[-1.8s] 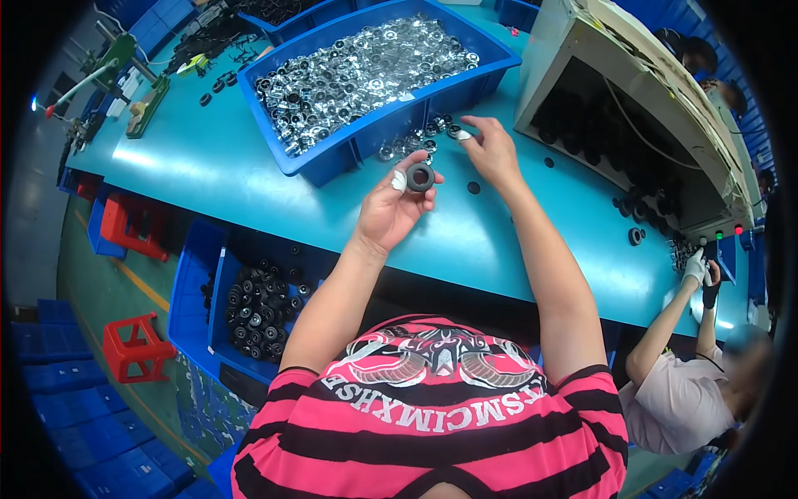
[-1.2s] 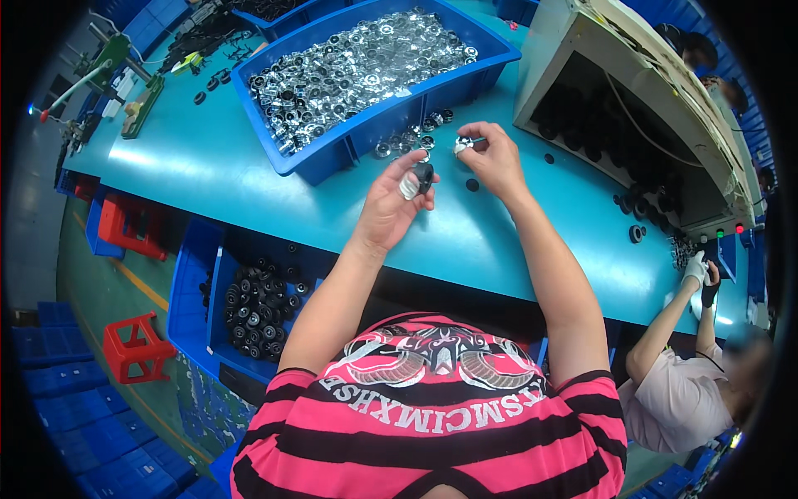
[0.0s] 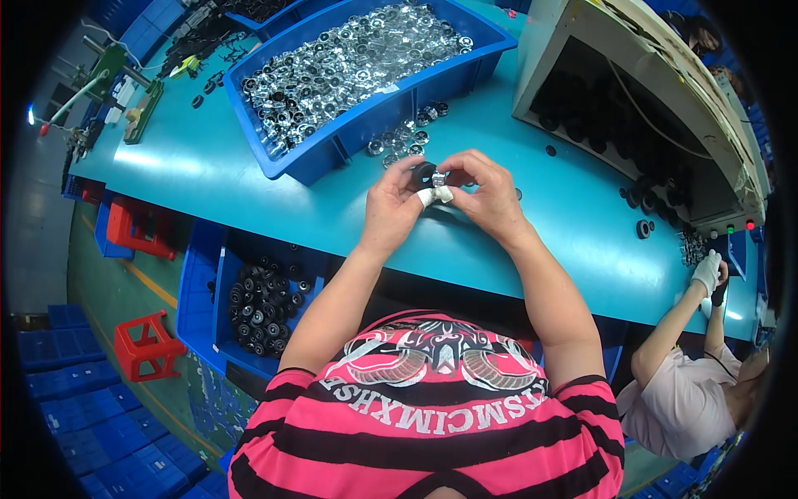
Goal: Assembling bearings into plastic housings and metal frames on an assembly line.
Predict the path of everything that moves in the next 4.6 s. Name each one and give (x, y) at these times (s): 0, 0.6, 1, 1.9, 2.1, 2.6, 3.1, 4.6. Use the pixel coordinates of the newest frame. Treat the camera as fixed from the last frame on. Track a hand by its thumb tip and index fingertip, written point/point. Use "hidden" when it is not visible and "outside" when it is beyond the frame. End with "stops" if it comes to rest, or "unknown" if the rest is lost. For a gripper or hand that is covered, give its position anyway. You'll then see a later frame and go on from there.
chrome wheel hub: (439, 178) (428, 181) (422, 183) (418, 181) (421, 180) (420, 180) (423, 179) (430, 187)
left hand: (433, 193)/(426, 159) (428, 189)/(427, 162) (420, 183)/(424, 166) (414, 177)/(421, 162) (416, 178)/(424, 161) (416, 178)/(424, 159) (434, 198)/(429, 157) (444, 209)/(440, 174)
right hand: (446, 188)/(441, 169) (439, 193)/(433, 175) (433, 194)/(430, 170) (429, 198)/(422, 176) (435, 191)/(427, 169) (433, 190)/(426, 172) (437, 185)/(426, 170) (443, 192)/(434, 176)

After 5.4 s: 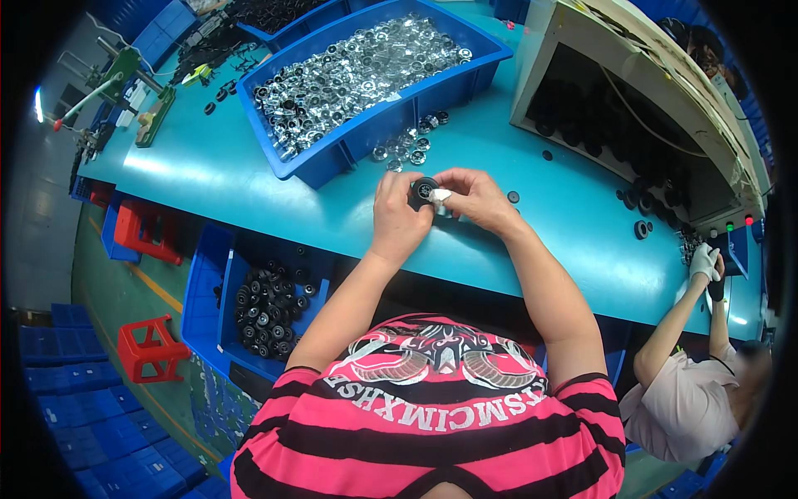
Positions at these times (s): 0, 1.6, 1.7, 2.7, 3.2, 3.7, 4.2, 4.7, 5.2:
black rubber tire: hidden (427, 192) (423, 189) (402, 188) (415, 170) (426, 173) (427, 178) stops
chrome wheel hub: hidden hidden hidden (425, 150) (450, 160) (439, 173) hidden hidden hidden
left hand: (428, 203)/(421, 182) (409, 183)/(432, 169) (402, 184)/(427, 169) (373, 183)/(401, 180) (395, 165)/(416, 164) (418, 171)/(428, 158) (429, 175)/(437, 166) stops
right hand: (435, 194)/(430, 189) (447, 203)/(441, 182) (446, 196)/(440, 174) (430, 161)/(429, 143) (449, 174)/(446, 150) (446, 182)/(443, 167) (441, 192)/(435, 166) (435, 192)/(434, 180) (438, 195)/(434, 177)

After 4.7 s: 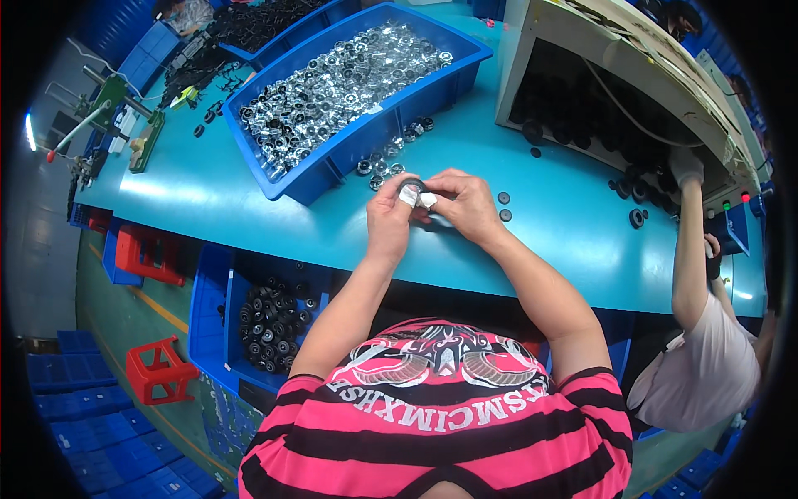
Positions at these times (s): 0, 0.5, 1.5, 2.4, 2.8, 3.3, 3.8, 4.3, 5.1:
black rubber tire: (411, 190) (413, 189) (423, 186) (424, 184) (425, 185) (428, 190) (418, 197) (413, 204) hidden
chrome wheel hub: hidden hidden (425, 186) (425, 184) (426, 185) (423, 190) (420, 195) (413, 203) hidden
left hand: (415, 189)/(419, 177) (417, 186)/(418, 174) (425, 199)/(423, 169) (429, 197)/(424, 169) (432, 200)/(423, 172) (439, 204)/(425, 177) (429, 207)/(419, 181) (420, 217)/(408, 192) (408, 235)/(410, 211)
right hand: (423, 200)/(422, 188) (426, 202)/(420, 185) (432, 187)/(427, 183) (438, 179)/(429, 165) (437, 178)/(427, 166) (434, 183)/(423, 180) (435, 192)/(426, 187) (442, 196)/(433, 191) (530, 67)/(539, 52)

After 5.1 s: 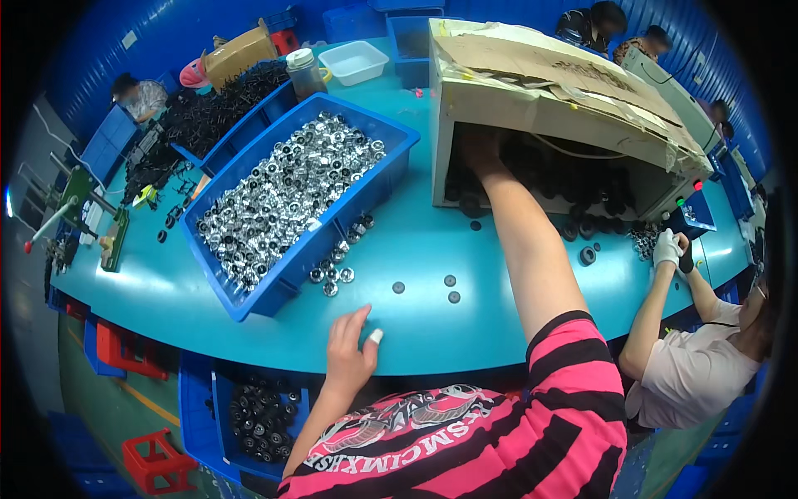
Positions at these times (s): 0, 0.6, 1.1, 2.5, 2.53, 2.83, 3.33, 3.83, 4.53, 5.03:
black rubber tire: hidden hidden (471, 217) (347, 321) (346, 322) (349, 322) (353, 304) (353, 300) (358, 301) (359, 304)
chrome wheel hub: hidden hidden hidden (350, 276) (351, 276) (370, 276) (384, 286) (388, 279) (387, 282) (385, 287)
left hand: (366, 334)/(363, 314) (364, 336)/(362, 323) (368, 334)/(369, 321) (331, 320)/(355, 302) (325, 319)/(356, 302) (324, 318)/(361, 305) (330, 301)/(362, 291) (329, 296)/(364, 285) (368, 308)/(354, 284) (382, 316)/(359, 284)
right hand: (458, 135)/(464, 117) (449, 143)/(454, 113) (475, 226)/(466, 199) (361, 284)/(347, 266) (361, 284)/(348, 267) (372, 286)/(366, 270) (387, 300)/(381, 276) (392, 295)/(383, 273) (390, 297)/(380, 275) (390, 301)/(377, 281)

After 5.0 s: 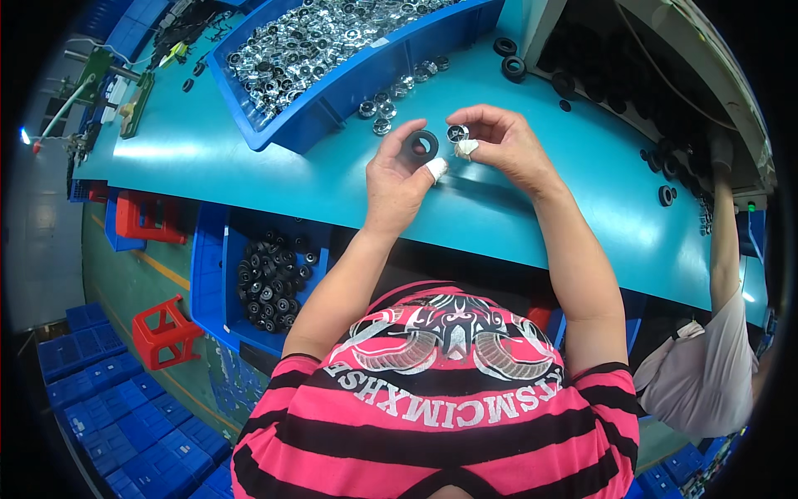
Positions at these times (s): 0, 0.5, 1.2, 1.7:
chrome wheel hub: (458, 132) (452, 142) (442, 150) hidden
right hand: (462, 150)/(449, 123) (456, 157)/(442, 131) (446, 161)/(444, 139) (440, 163)/(431, 139)

